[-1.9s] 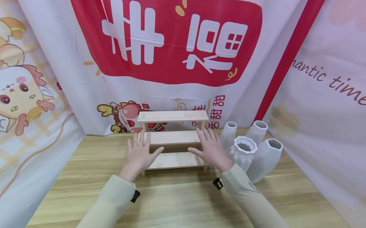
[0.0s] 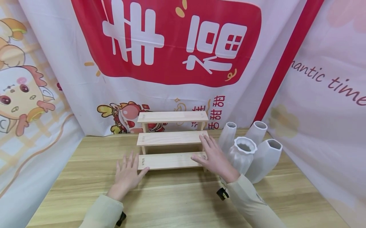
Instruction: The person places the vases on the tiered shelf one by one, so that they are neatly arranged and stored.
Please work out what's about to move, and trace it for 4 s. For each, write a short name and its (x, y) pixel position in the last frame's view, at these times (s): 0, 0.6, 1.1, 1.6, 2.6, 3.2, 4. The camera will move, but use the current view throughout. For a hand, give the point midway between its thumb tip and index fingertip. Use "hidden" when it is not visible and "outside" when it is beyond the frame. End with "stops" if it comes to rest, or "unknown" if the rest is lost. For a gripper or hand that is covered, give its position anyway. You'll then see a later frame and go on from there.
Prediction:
right hand: (193, 145) (195, 145) (197, 145) (202, 145) (227, 139) (239, 140) (246, 144)

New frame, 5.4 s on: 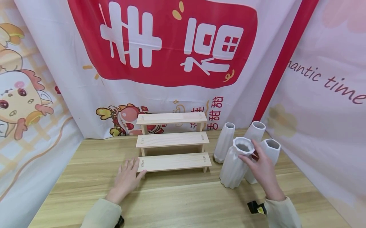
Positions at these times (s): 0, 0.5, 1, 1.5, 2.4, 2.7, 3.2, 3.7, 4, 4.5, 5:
white ribbed vase with scalloped rim: (235, 165) (236, 165) (235, 165) (236, 164) (223, 161) (213, 158) (197, 154) (182, 150) (176, 148) (166, 147) (162, 146)
right hand: (242, 147) (242, 147) (242, 147) (243, 145) (231, 138) (220, 136) (201, 132) (184, 127) (177, 126) (166, 126) (161, 126)

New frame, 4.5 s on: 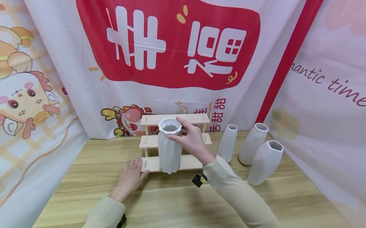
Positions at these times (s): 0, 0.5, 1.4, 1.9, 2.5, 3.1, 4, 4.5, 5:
white ribbed vase with scalloped rim: (170, 147) (165, 146) (161, 147) stops
right hand: (169, 126) (164, 126) (160, 126) (157, 126) (159, 126) (167, 125) (192, 123) (204, 124) (218, 123)

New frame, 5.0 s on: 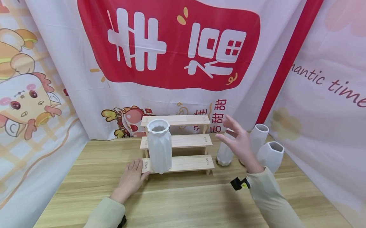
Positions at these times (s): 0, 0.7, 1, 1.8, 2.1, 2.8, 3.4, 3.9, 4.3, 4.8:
white faceted vase with angular mouth: (270, 159) (270, 159) (270, 159) (270, 159) (270, 159) (270, 159) (267, 166) (267, 166) (267, 166) (263, 165)
right hand: (218, 124) (238, 126) (249, 129) (272, 135) (274, 138) (274, 145) (271, 148) (270, 149) (270, 149) (266, 146)

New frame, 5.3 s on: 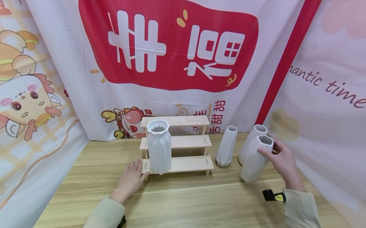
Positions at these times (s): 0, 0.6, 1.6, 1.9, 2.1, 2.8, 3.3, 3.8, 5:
white faceted vase with angular mouth: (256, 158) (247, 154) (219, 146) (212, 145) (207, 145) (197, 145) (193, 145) stops
right hand: (260, 143) (249, 138) (219, 129) (211, 128) (206, 129) (195, 129) (191, 129) stops

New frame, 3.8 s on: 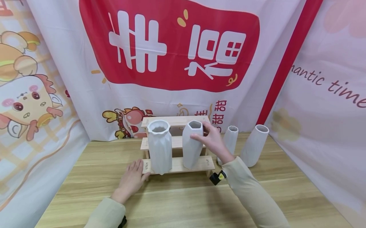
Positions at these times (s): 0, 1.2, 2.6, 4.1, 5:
right hand: (190, 128) (190, 127) (226, 117) (230, 130) (229, 132)

